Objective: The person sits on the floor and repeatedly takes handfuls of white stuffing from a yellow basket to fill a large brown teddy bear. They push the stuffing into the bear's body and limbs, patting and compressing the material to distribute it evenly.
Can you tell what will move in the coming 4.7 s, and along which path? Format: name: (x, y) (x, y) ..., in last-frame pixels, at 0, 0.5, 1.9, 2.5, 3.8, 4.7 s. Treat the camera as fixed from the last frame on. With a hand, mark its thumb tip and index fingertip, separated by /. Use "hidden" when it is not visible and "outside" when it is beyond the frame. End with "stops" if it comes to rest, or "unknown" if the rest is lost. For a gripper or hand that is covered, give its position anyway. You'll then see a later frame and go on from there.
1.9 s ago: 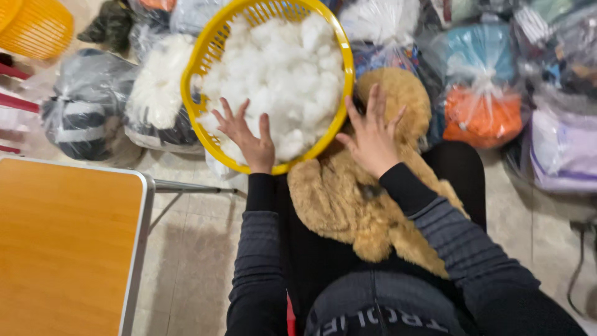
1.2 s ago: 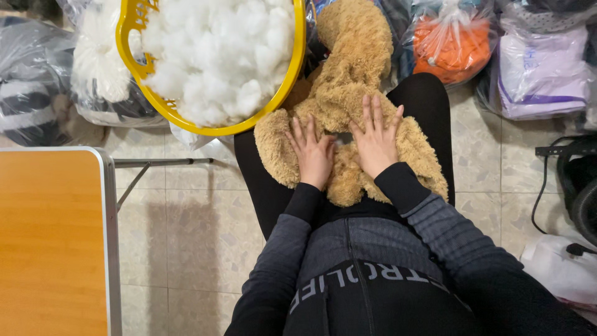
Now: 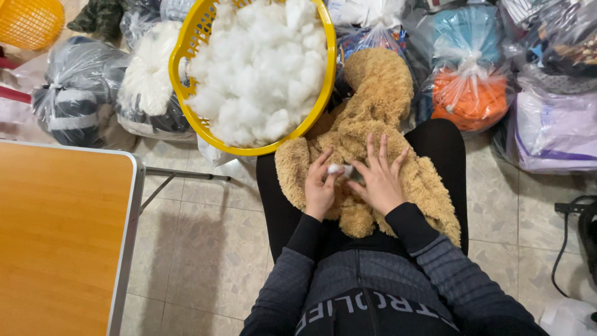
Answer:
small tuft of white stuffing: (338, 169) (278, 122) hidden hidden hidden hidden
left hand: (338, 170)/(339, 166) (287, 122)/(279, 116) (293, 116)/(275, 88) (354, 175)/(352, 170) (348, 169)/(346, 171) (344, 166)/(343, 152)
right hand: (349, 185)/(351, 162) (331, 166)/(333, 157) (324, 135)/(330, 98) (365, 180)/(365, 141) (367, 181)/(366, 142) (373, 166)/(364, 149)

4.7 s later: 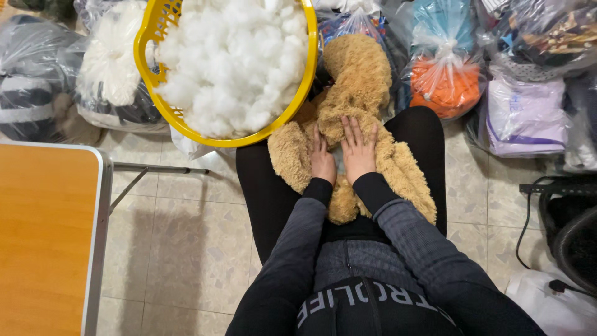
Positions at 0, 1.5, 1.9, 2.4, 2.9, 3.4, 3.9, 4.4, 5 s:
left hand: (327, 153)/(325, 139) (278, 123)/(251, 106) (261, 65)/(251, 40) (271, 82)/(264, 73) (263, 77)/(255, 55) (347, 170)/(347, 166) (328, 182)/(327, 175) (340, 169)/(328, 167) (346, 167)/(345, 164)
right hand: (356, 153)/(347, 136) (277, 98)/(283, 95) (268, 67)/(274, 42) (278, 87)/(279, 66) (329, 123)/(333, 97) (362, 173)/(356, 139) (368, 175)/(360, 141) (366, 163)/(364, 134) (365, 164)/(361, 138)

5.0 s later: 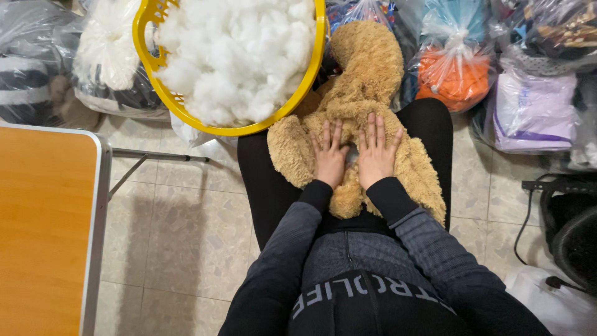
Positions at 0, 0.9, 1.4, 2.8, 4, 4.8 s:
left hand: (347, 156)/(346, 153) (347, 152)/(346, 156) (329, 156)/(333, 151) (277, 25)/outside (284, 64)/(270, 38) (348, 165)/(346, 158)
right hand: (366, 154)/(363, 127) (374, 157)/(366, 127) (374, 166)/(369, 128) (301, 82)/(312, 48) (326, 127)/(337, 90) (376, 164)/(366, 127)

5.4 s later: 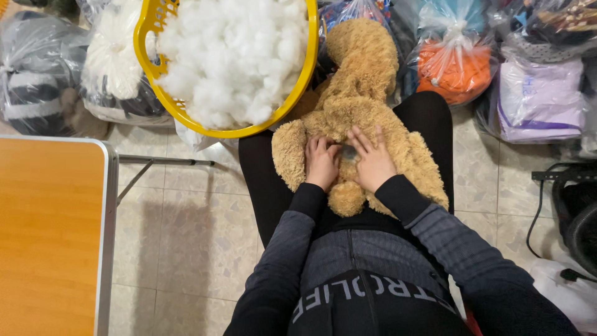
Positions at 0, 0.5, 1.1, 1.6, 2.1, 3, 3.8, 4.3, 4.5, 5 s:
brown plush teddy bear: (353, 129) (353, 132) (356, 130) (354, 129) (355, 130) (356, 130) (349, 141) stops
clump of white stuffing: hidden hidden hidden hidden (345, 150) (342, 140) (299, 130) hidden hidden hidden
left hand: (340, 157)/(340, 148) (344, 175)/(337, 170) (354, 161)/(356, 158) (345, 155)/(346, 153) (339, 153)/(341, 147) (336, 156)/(337, 132) (295, 129)/(286, 120) (228, 88)/(192, 77) (243, 79)/(208, 55) (250, 77)/(227, 57)
right hand: (354, 180)/(371, 169) (362, 184)/(382, 179) (354, 180)/(367, 175) (350, 153)/(357, 150) (354, 153)/(360, 148) (349, 138)/(350, 139) (321, 137)/(323, 134) (262, 111)/(260, 83) (246, 98)/(253, 49) (262, 94)/(259, 55)

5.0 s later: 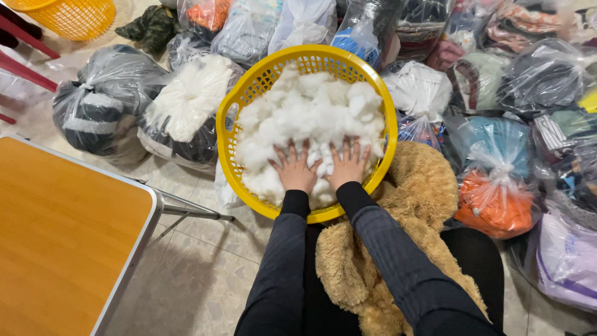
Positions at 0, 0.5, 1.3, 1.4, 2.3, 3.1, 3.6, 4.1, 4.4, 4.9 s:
brown plush teddy bear: (394, 243) (394, 243) (394, 243) (394, 243) (409, 238) (405, 238) (402, 238) (399, 233) (401, 233) (405, 238)
small tuft of white stuffing: hidden hidden hidden hidden hidden hidden (379, 253) (370, 250) (376, 251) (391, 258)
left hand: (321, 160)/(306, 138) (318, 154)/(300, 132) (332, 219)/(313, 198) (341, 233)/(328, 212) (400, 279)/(397, 272) (396, 259)/(397, 258) (376, 254)/(376, 254) (374, 249)/(371, 249) (374, 251)/(373, 250) (377, 254)/(378, 250)
right hand: (324, 176)/(333, 143) (322, 172)/(330, 138) (382, 214)/(407, 183) (397, 232)/(420, 199) (425, 274)/(441, 240) (415, 294)/(433, 248) (408, 281)/(420, 254) (404, 258)/(408, 247) (403, 248)/(407, 235) (412, 265)/(404, 267)

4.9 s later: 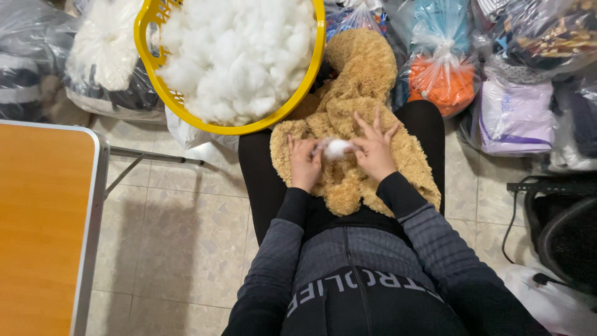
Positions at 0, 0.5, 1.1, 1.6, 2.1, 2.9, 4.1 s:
small tuft of white stuffing: (334, 147) (336, 145) (231, 125) hidden hidden hidden hidden
left hand: (321, 147)/(321, 143) (340, 144)/(339, 129) (235, 119)/(229, 115) (252, 119)/(249, 124) (238, 105)/(222, 90) (258, 113)/(247, 94) (337, 127)/(334, 125)
right hand: (354, 149)/(347, 153) (341, 151)/(342, 147) (300, 136)/(302, 125) (262, 115)/(257, 69) (259, 109)/(262, 68) (313, 106)/(323, 70) (390, 130)/(387, 116)

